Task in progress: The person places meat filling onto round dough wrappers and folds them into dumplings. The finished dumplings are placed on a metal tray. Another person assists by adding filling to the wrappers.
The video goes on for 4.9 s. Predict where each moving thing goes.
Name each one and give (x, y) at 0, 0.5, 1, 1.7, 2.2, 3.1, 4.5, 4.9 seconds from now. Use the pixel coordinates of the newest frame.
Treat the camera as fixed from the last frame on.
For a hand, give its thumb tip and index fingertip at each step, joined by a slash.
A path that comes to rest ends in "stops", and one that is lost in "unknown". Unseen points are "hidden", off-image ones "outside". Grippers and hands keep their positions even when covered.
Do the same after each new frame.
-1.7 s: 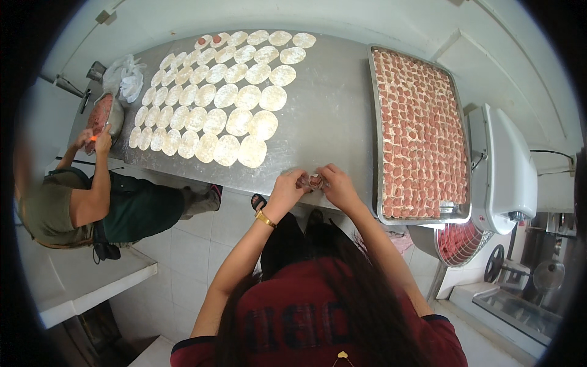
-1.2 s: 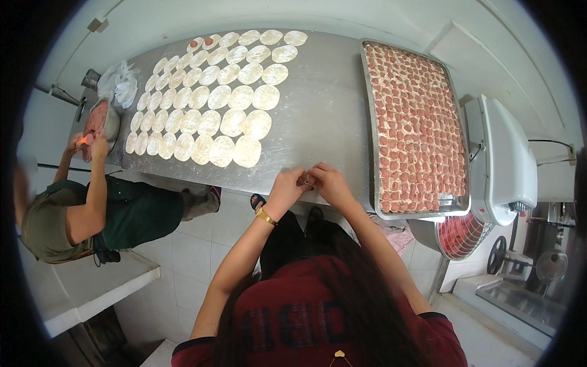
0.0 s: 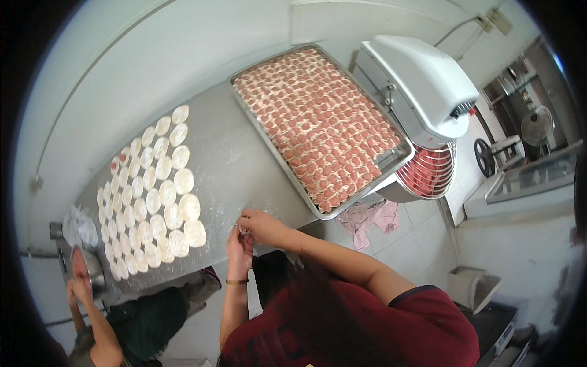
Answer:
meat dumpling: (244, 230) (384, 158) (380, 160) (381, 158) (382, 157) hidden hidden hidden
left hand: (234, 225)/(243, 219) (224, 224)/(229, 219) (230, 225)/(233, 223) (232, 227)/(234, 223) (232, 227)/(234, 224) (232, 227)/(234, 225) (117, 174)/(117, 177) (118, 169)/(120, 168)
right hand: (250, 228)/(242, 225) (384, 163)/(385, 156) (378, 163)/(379, 159) (378, 164)/(379, 159) (379, 159)/(377, 157) (396, 152)/(393, 155) (276, 207)/(267, 195) (276, 209)/(269, 194)

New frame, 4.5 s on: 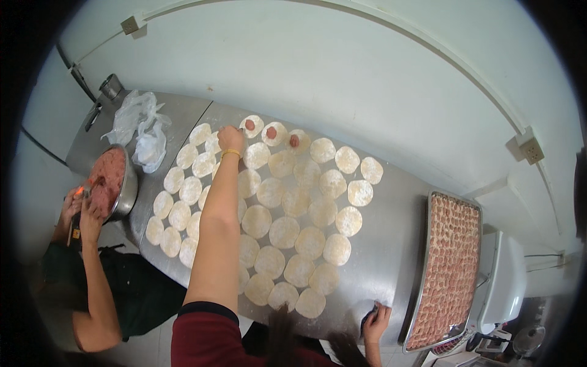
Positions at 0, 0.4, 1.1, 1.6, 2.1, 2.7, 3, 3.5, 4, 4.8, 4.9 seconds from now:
round dumpling wrapper with meat filling: (251, 126) (246, 123) (352, 288) (352, 305) (358, 309) (354, 315) (354, 314) (355, 317) stops
left hand: (239, 129)/(235, 132) (242, 123)/(243, 123) (340, 271)/(350, 270) (333, 299)/(339, 291) (344, 304)/(343, 298) (343, 310)/(343, 305) (343, 310)/(343, 300) (348, 315)/(341, 307) (344, 314)/(343, 305) (336, 299)/(341, 300) (339, 299)/(345, 301)
right hand: (375, 316)/(377, 303) (373, 316)/(379, 303) (364, 289)/(359, 286) (354, 304)/(354, 295) (357, 312)/(362, 301) (354, 310)/(355, 301) (356, 310)/(357, 301) (356, 312)/(355, 304) (355, 313)/(352, 305) (346, 314)/(347, 305) (345, 315)/(347, 308)

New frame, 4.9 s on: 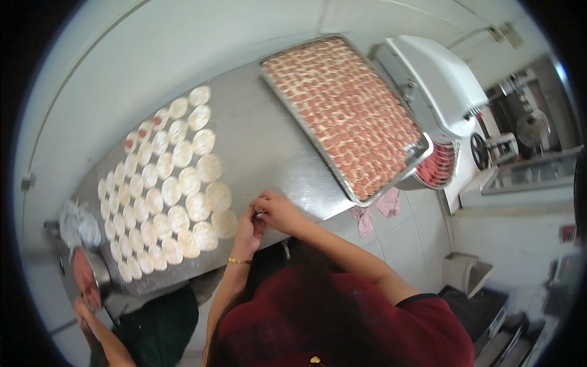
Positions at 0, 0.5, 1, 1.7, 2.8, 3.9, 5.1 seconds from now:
round dumpling wrapper with meat filling: (258, 211) (410, 142) (405, 152) (401, 148) hidden hidden hidden
round dumpling wrapper with meat filling: (130, 142) (130, 142) (130, 142) (130, 142) (130, 142) (123, 153) (287, 199)
left hand: (252, 205)/(260, 202) (260, 198)/(268, 196) (269, 208)/(275, 206) (273, 213)/(280, 211) (214, 201)/(218, 196) (115, 154)/(119, 151) (270, 203)/(276, 197)
right hand: (262, 213)/(257, 206) (406, 147)/(408, 139) (405, 158)/(404, 154) (397, 154)/(400, 153) (408, 152)/(404, 148) (409, 204)/(408, 196) (408, 156)/(401, 152)

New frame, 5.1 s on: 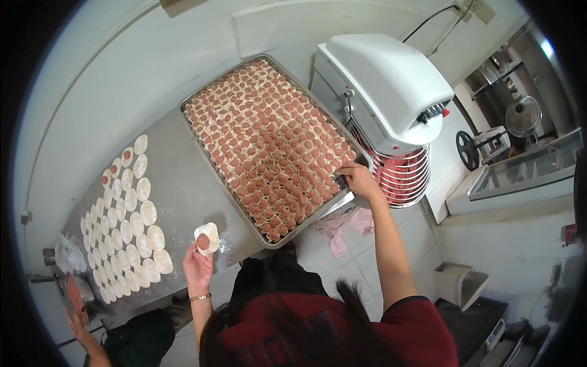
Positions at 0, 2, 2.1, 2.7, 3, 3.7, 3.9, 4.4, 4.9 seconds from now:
round dumpling wrapper with meat filling: (205, 239) (194, 252) (194, 251) (199, 254) (197, 253) (200, 255) (198, 256) stops
left hand: (191, 244)/(196, 238) (212, 250)/(208, 242) (212, 251)/(207, 242) (221, 250)/(215, 246) (223, 249)/(212, 236) (225, 250)/(216, 244) (227, 251)/(218, 245) (224, 251)/(217, 248) (217, 253)/(215, 245)
right hand: (349, 176)/(341, 173) (229, 240)/(223, 230) (230, 240)/(223, 230) (233, 244)/(225, 235) (231, 242)/(223, 235) (235, 242)/(222, 237) (229, 243)/(217, 238) (231, 242)/(222, 239) (230, 246)/(215, 240)

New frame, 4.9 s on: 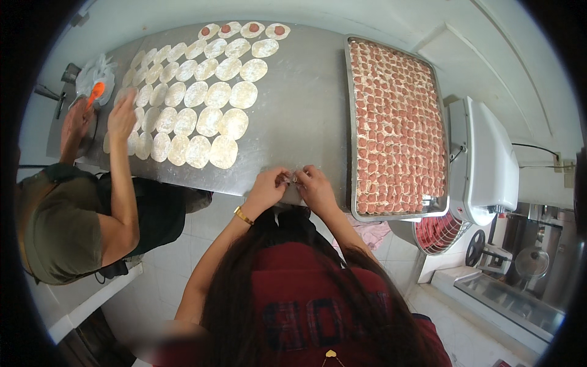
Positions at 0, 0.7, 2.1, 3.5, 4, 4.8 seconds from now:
round dumpling wrapper with meat filling: (291, 177) (355, 177) (417, 196) (418, 198) (418, 199) hidden
left hand: (287, 183)/(289, 174) (319, 164)/(330, 170) (287, 171)/(303, 174) (287, 171)/(300, 175) (282, 174)/(294, 175) (268, 159)/(274, 157)
right hand: (304, 185)/(296, 171) (356, 183)/(361, 171) (415, 197)/(420, 195) (417, 198)/(415, 192) (416, 198)/(416, 194) (432, 200)/(434, 197)

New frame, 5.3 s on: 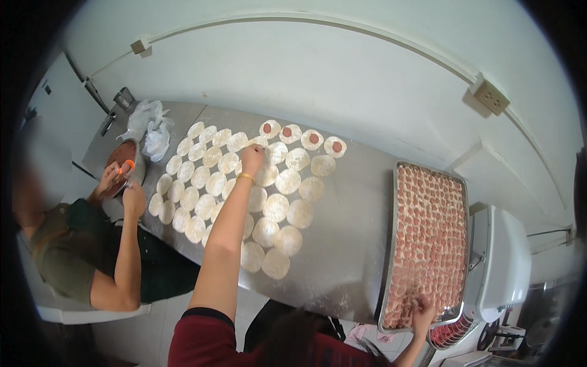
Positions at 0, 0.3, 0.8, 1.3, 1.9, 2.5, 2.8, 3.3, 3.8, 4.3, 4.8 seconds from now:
round dumpling wrapper with meat filling: (269, 128) (269, 128) (262, 125) (331, 260) (327, 281) (330, 274) (329, 277) (331, 278) (325, 285) stops
left hand: (261, 148)/(261, 149) (261, 135)/(258, 134) (256, 123)/(261, 124) (320, 251)/(329, 250) (319, 280)/(322, 273) (329, 275)/(324, 264) (324, 275)/(321, 267) (327, 281)/(323, 271) (324, 289)/(323, 280) stops
right hand: (414, 306)/(418, 296) (393, 321)/(397, 310) (394, 309)/(397, 296) (343, 256)/(338, 251) (335, 283)/(335, 273) (341, 276)/(341, 269) (337, 278)/(337, 265) (334, 280)/(335, 269) (333, 288)/(330, 276) stops

